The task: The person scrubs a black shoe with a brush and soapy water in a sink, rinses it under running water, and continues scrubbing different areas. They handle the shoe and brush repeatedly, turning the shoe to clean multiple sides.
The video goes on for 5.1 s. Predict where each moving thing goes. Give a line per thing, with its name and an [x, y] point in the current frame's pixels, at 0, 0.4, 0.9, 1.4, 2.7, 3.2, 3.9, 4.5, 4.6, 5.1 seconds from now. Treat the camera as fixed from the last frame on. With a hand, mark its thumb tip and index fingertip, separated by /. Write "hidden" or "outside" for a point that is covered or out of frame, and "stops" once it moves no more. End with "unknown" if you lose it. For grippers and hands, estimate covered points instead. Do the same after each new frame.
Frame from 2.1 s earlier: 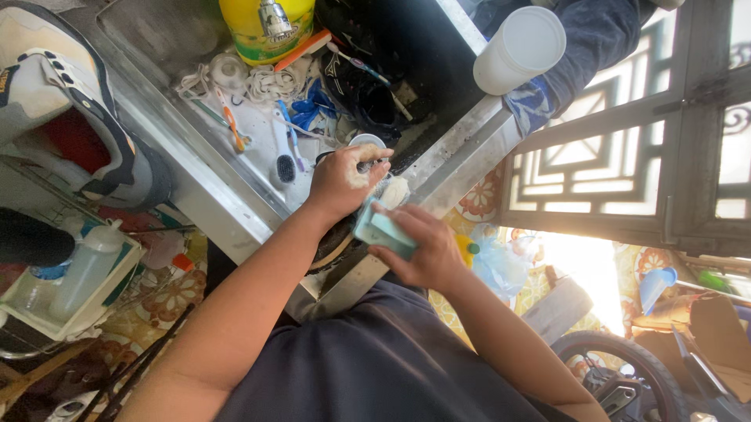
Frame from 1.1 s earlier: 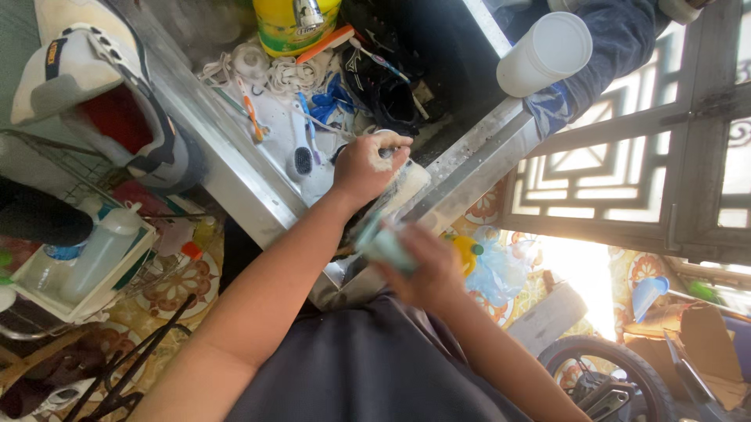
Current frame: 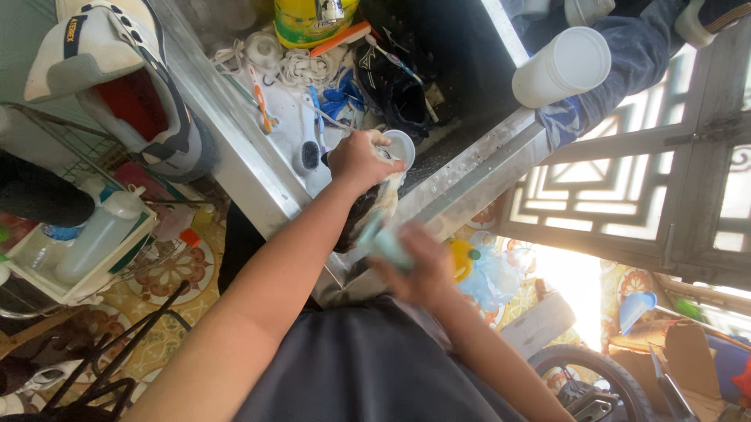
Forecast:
black shoe with pink sole marks: [371, 209] [372, 206] [370, 208] [370, 213] [379, 217] [375, 218] [374, 209] [341, 206] [337, 210] [349, 235]
light blue scrub brush: [384, 244] [371, 252] [412, 220] [385, 247] [435, 201] [418, 207] [412, 212] [411, 198] [400, 198] [410, 210]
left hand: [404, 168]/[386, 144] [406, 167]/[390, 144] [411, 173]/[395, 150] [422, 175]/[410, 152] [417, 152]/[428, 147] [414, 152]/[425, 150] [398, 145]/[410, 148] [293, 154]/[314, 131] [305, 162]/[311, 132] [348, 204]/[350, 196]
right hand: [380, 255]/[395, 237] [375, 263]/[380, 230] [395, 236]/[407, 218] [390, 257]/[397, 234] [426, 212]/[444, 190] [424, 215]/[444, 192] [411, 219]/[424, 194] [403, 211]/[431, 168] [388, 220]/[419, 171] [391, 233]/[425, 199]

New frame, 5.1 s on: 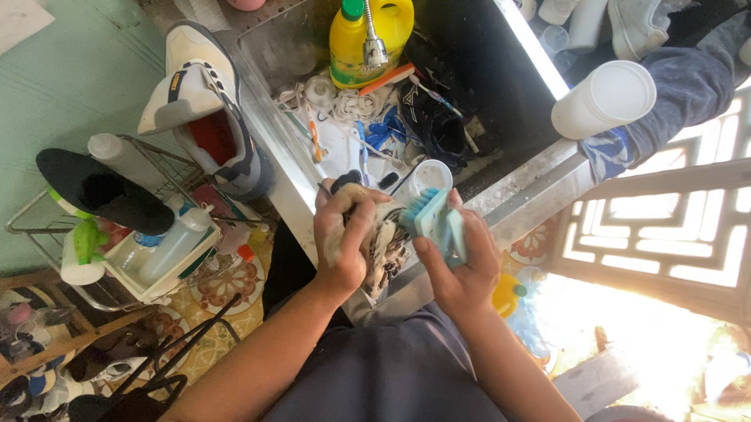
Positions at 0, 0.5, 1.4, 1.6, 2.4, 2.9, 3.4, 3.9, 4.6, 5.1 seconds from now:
black shoe with pink sole marks: [378, 240] [373, 240] [382, 238] [375, 228] [369, 182] [382, 140] [386, 131] [382, 140] [377, 136] [371, 118]
light blue scrub brush: [437, 225] [405, 251] [427, 223] [412, 224] [450, 150] [405, 127] [363, 105] stops
left hand: [378, 212]/[381, 206] [380, 190]/[377, 212] [374, 178]/[370, 202] [371, 194]/[353, 181] [365, 169]/[350, 142] [353, 90]/[350, 90] [360, 82]/[363, 89] [350, 78]/[375, 94] [353, 89]/[377, 97] [345, 64]/[356, 56]
right hand: [416, 243]/[449, 213] [399, 256]/[426, 223] [405, 242]/[435, 215] [406, 240]/[434, 209] [431, 165]/[461, 140] outside [409, 25]/[414, 5] [379, 117]/[379, 117] [375, 141]/[371, 122] [375, 147]/[368, 109]

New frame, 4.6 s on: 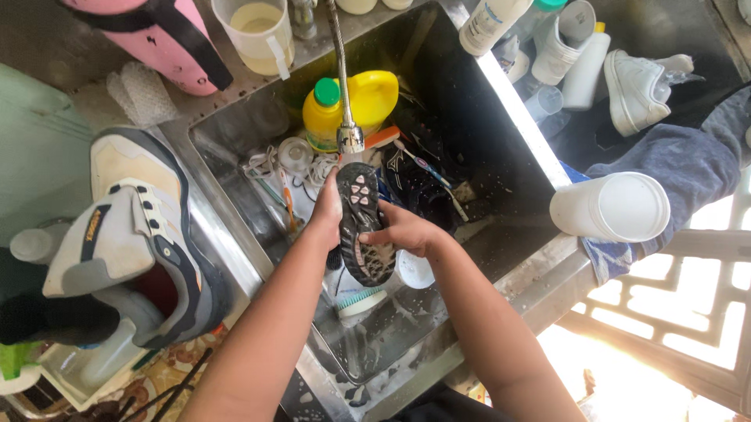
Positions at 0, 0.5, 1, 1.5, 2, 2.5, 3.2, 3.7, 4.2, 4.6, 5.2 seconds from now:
black shoe with pink sole marks: [364, 225] [356, 227] [404, 176] [392, 182] [391, 179] [326, 171] [288, 161] [291, 167] [274, 157] [278, 160] [283, 167]
left hand: [334, 168]/[362, 176] [323, 174]/[336, 152] [329, 189]/[347, 193] [333, 195]/[336, 179] [359, 193]/[341, 164] [339, 175]/[283, 153] [307, 151]/[260, 131] [294, 148]/[268, 120] [289, 146]/[258, 121] stops
right hand: [361, 240]/[356, 207] [361, 263]/[352, 207] [391, 190]/[390, 176] [394, 177]/[375, 186] [411, 176]/[379, 175] [385, 177]/[346, 200] [350, 175]/[352, 158] [349, 4]/[346, 12] [374, 73]/[367, 67] [366, 263]/[365, 259] [353, 252]/[343, 236]

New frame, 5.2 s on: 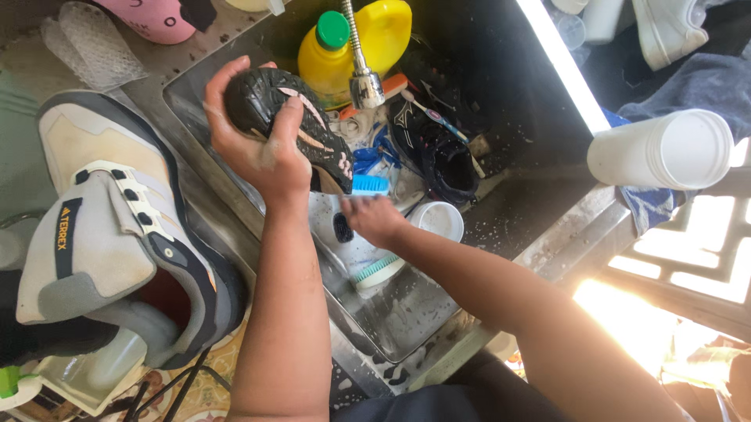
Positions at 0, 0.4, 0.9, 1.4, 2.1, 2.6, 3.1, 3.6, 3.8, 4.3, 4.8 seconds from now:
black shoe with pink sole marks: [290, 127] [307, 132] [312, 142] [359, 163] [408, 168] [405, 162] [406, 165] [396, 153] [397, 159] [401, 157] [390, 156]
white long-handled brush with dark bristles: [341, 220] [369, 211] [413, 196] [511, 136] [506, 160] [489, 179] [490, 185] [464, 217] [490, 196] [478, 196] [462, 201]
left hand: [293, 100]/[247, 64] [311, 116]/[275, 58] [236, 91]/[275, 59] [281, 88]/[334, 79] [369, 120]/[406, 110] [384, 128]/[400, 112] [390, 129]/[402, 111] [362, 123]/[381, 106] [361, 125]/[384, 108] [372, 127]/[388, 106] [349, 119]/[374, 108]
right hand: [360, 219]/[347, 203] [338, 234]/[327, 225] [428, 186]/[421, 165] [554, 117]/[536, 86] [558, 153]/[504, 138] [452, 154]/[478, 160] [454, 151]/[488, 165] [424, 179]/[458, 182] [459, 166]/[495, 171] [439, 161]/[462, 169] [421, 169]/[444, 175]

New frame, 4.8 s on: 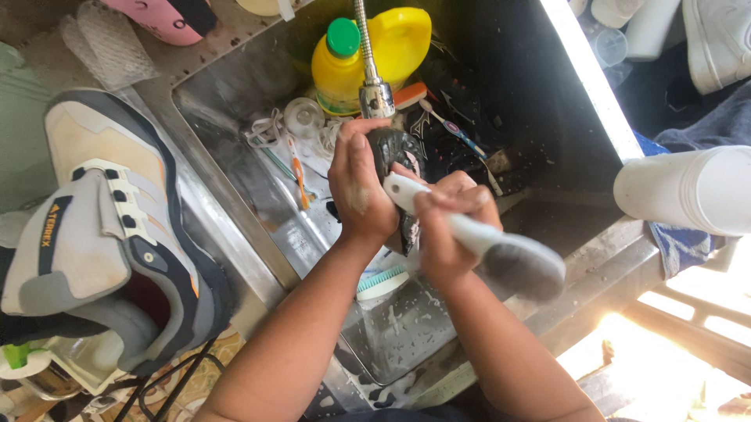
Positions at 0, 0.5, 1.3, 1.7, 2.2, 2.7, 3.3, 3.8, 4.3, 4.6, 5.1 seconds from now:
black shoe with pink sole marks: [395, 176] [389, 217] [392, 222] [399, 223] [396, 216] [384, 218] [389, 195] [384, 210] [384, 206] [392, 182] [394, 209]
white long-handled brush with dark bristles: [466, 229] [500, 66] outside outside [525, 148] [439, 178] [449, 194] [426, 187] [429, 194] [504, 197] [542, 206]
left hand: [354, 138]/[383, 126] [339, 142]/[371, 144] [341, 143]/[366, 142] [345, 143]/[366, 140] [350, 141]/[370, 144] [349, 141]/[369, 144] [351, 147]/[363, 142] [352, 145]/[363, 143] [349, 146]/[361, 141] [358, 157]/[392, 146] [451, 241]/[416, 175]
right hand: [426, 192]/[449, 200] [461, 40]/[455, 8] outside outside [524, 115]/[493, 110] [412, 150]/[417, 142] [418, 163]/[425, 166] [390, 156]/[403, 158] [396, 167]/[408, 171] [463, 173]/[477, 171] [510, 170]/[527, 161]

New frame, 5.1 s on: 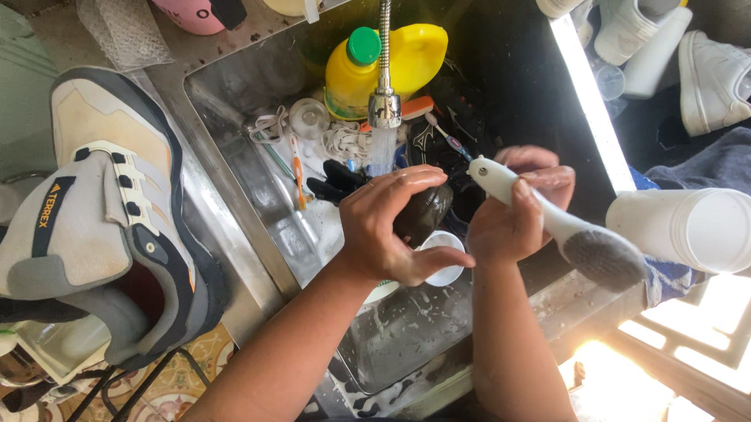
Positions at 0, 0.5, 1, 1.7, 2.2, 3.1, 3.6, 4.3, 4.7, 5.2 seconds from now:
black shoe with pink sole marks: [411, 209] [356, 195] [345, 197] [342, 204] [346, 204] [405, 205] [404, 207] [398, 202] [397, 196] [389, 203]
white long-handled brush with dark bristles: [552, 220] [499, 180] [467, 199] [474, 194] [456, 209] [502, 218] [483, 223] [464, 241] [458, 251] [449, 238]
left hand: [465, 245]/[435, 178] [432, 212]/[438, 168] [436, 223]/[442, 183] [432, 228]/[436, 185] [439, 221]/[441, 188] [369, 133]/[400, 149] [383, 142]/[409, 156] [377, 152]/[399, 162] [368, 148]/[393, 161] [373, 161]/[383, 158]
right hand: [524, 182]/[540, 176] [505, 148]/[512, 175] [488, 170]/[495, 175] [478, 164]/[481, 172] [471, 171]/[479, 177] [534, 214]/[487, 176] [438, 183]/[461, 184] [421, 199]/[446, 205] [415, 207]/[439, 211] [404, 195]/[425, 204]

